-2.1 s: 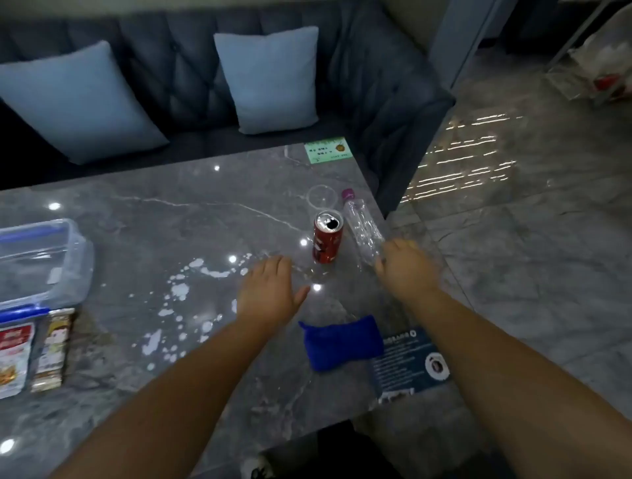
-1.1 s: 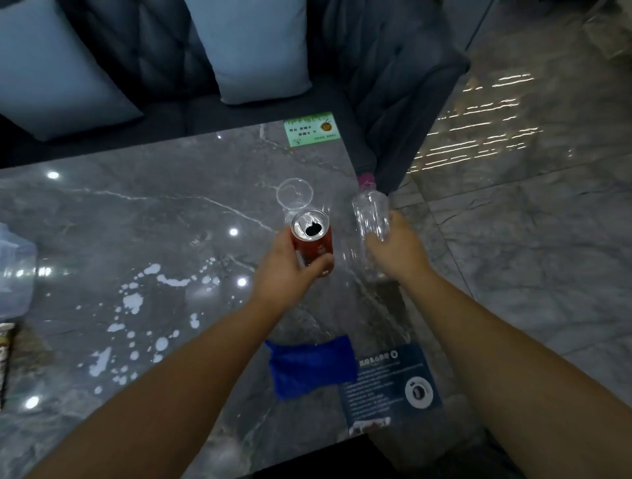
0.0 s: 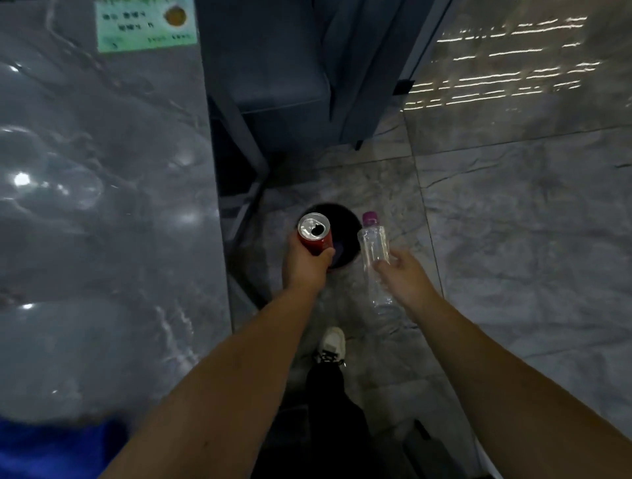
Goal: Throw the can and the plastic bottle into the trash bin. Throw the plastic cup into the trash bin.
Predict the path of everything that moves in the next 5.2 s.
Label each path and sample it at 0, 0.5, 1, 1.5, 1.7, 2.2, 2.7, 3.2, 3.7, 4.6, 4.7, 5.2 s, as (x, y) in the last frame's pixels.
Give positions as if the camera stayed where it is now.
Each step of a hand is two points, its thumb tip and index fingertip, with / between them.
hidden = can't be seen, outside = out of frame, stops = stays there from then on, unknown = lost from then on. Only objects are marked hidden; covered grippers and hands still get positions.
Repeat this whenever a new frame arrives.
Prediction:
clear plastic bottle with purple cap: (376, 260) (373, 245) (346, 230) (307, 229) (307, 229) hidden hidden hidden hidden hidden hidden hidden
clear plastic cup: (39, 173) (39, 173) (39, 173) (39, 173) (39, 173) (39, 173) (39, 173) (43, 166) (330, 193) hidden hidden hidden
left hand: (334, 252)/(307, 232) (323, 262)/(316, 264) (280, 306)/(246, 303) (273, 300)/(247, 301) (273, 299)/(250, 302) (223, 313)/(218, 274) (166, 330)/(142, 290) (161, 329)/(137, 288) (161, 332)/(138, 293) (162, 333)/(138, 295) (161, 330)/(136, 292) (94, 430)/(80, 379)
right hand: (371, 259)/(377, 251) (371, 258)/(381, 251) (353, 241)/(364, 236) (343, 246)/(353, 255) (355, 284)/(357, 299) (316, 253)/(327, 223) (92, 222)/(117, 153) (29, 207)/(51, 139) (305, 211)/(335, 192) (324, 252)/(343, 229) (312, 254)/(328, 225) (193, 370)/(194, 307)

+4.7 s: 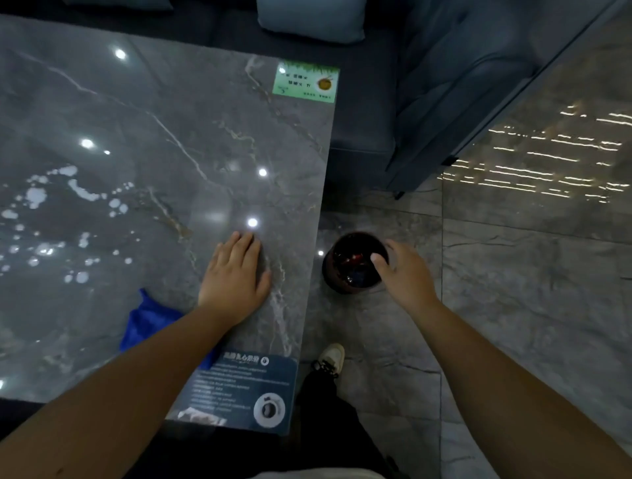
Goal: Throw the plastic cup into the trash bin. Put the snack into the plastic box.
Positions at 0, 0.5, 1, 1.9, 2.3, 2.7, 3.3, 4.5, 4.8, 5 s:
left hand: (267, 271)/(252, 244) (240, 306)/(223, 281) outside outside outside outside outside outside outside outside
right hand: (374, 253)/(387, 238) (300, 292)/(305, 258) (78, 426)/(90, 373) outside outside outside outside outside outside outside

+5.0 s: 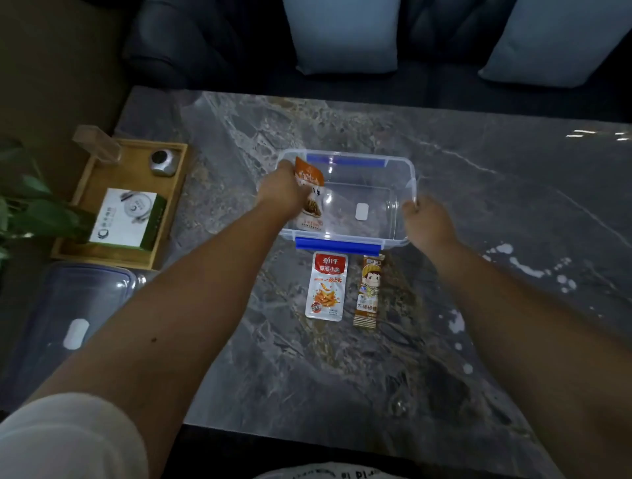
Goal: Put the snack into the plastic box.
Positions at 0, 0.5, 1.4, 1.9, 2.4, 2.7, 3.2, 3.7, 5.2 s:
orange and white snack packet: (309, 193) (316, 204) (300, 203) stops
red and white snack packet: (327, 285) (327, 285) (327, 285) (328, 288) (320, 291) (323, 314) (336, 203) (333, 211) (330, 203)
brown snack bar with cartoon figure: (369, 290) (369, 290) (369, 290) (369, 290) (369, 290) (369, 290) (369, 290) (369, 290) (358, 307)
left hand: (309, 183)/(298, 172) (291, 201)/(298, 184) (315, 277)/(305, 288) (330, 288)/(310, 269) (317, 284)/(315, 275) (316, 304)/(316, 303) (332, 194)/(331, 195) (329, 205)/(316, 200) (360, 304)/(349, 277)

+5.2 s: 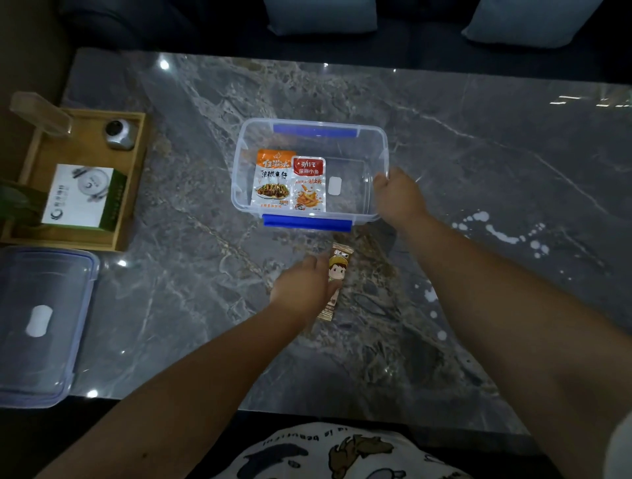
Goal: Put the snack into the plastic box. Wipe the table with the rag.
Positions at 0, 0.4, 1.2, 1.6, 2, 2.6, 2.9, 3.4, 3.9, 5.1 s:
brown snack bar with cartoon figure: (335, 281) (333, 283) (339, 178) (346, 184) stops
blue rag: hidden hidden (615, 351) (615, 351) (615, 351) (615, 351) (615, 351) (615, 351) (615, 351) (592, 346)
left hand: (336, 277)/(325, 250) (336, 280)/(327, 282) (340, 159)/(334, 176) (352, 178)/(343, 187) (349, 179)/(331, 182) (342, 174)/(325, 182) (310, 180)/(301, 187) (305, 271)/(293, 233) (345, 320)/(343, 278) (535, 396)/(515, 365)
right hand: (381, 171)/(380, 180) (381, 171)/(381, 179) (381, 171)/(379, 183) (380, 170)/(378, 183) (380, 172)/(378, 184) (380, 172)/(380, 187) (379, 170)/(378, 185) (351, 264)/(372, 219) (390, 340)/(416, 297) outside

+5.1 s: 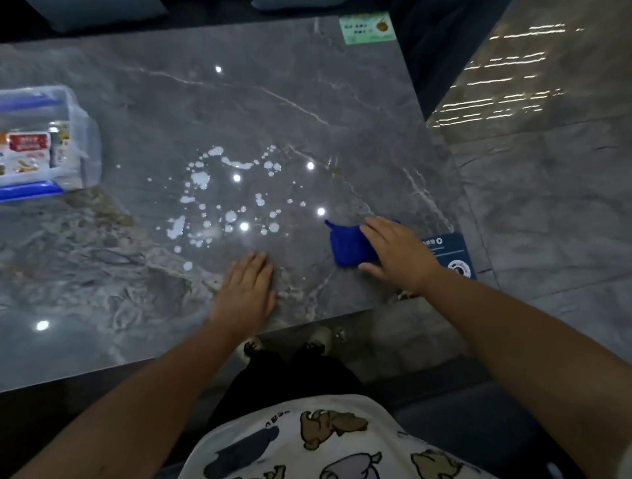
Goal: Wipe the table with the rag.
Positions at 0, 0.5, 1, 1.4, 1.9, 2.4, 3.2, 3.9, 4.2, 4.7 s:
blue rag: (357, 244) (351, 248) (358, 259) (326, 226) (237, 173) (150, 127) (183, 234) (233, 305) (270, 210) (202, 97)
left hand: (270, 293)/(264, 274) (271, 294)/(264, 267) (270, 293)/(263, 267) (213, 278)/(204, 256) (108, 257)/(85, 244) (112, 259)/(86, 245) (109, 258)/(84, 244) (109, 258)/(83, 243) (133, 241)/(109, 223) (144, 233)/(119, 215)
right hand: (360, 266)/(365, 226) (356, 266)/(355, 234) (348, 248)/(351, 235) (307, 210)/(304, 216) (198, 161)/(199, 167) (129, 133)/(131, 117) (164, 244)/(153, 234) (209, 314)/(198, 301) (240, 188)/(231, 195) (189, 99)/(192, 92)

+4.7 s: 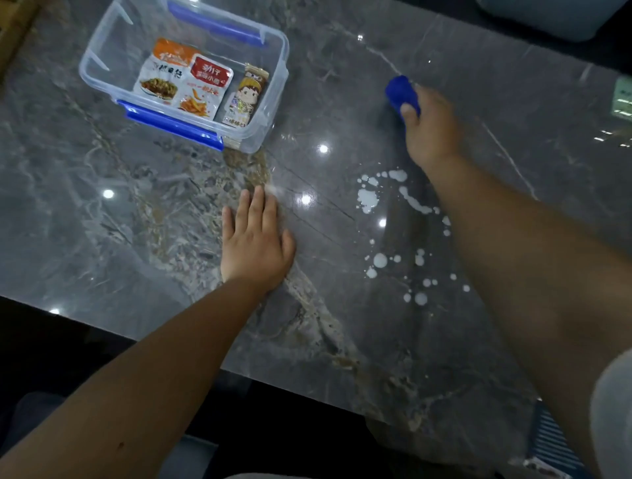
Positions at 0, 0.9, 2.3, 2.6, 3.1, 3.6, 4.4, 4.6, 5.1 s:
blue rag: (403, 97) (346, 253) (533, 203) (477, 144) (421, 237) (408, 336) (502, 237) (463, 282) (393, 356)
left hand: (284, 230)/(267, 196) (284, 230)/(266, 196) (329, 236)/(313, 203) (327, 236)/(312, 203) (329, 235)/(312, 201) (329, 236)/(311, 202) (329, 237)/(312, 202) (329, 237)/(313, 202) (316, 242)/(311, 207)
right hand: (408, 105)/(411, 95) (345, 276)/(339, 251) (558, 184)/(541, 180) (471, 151)/(478, 136) (419, 262)/(411, 239) (406, 360)/(394, 330) (495, 256)/(499, 235) (456, 306)/(457, 281) (376, 378)/(386, 347)

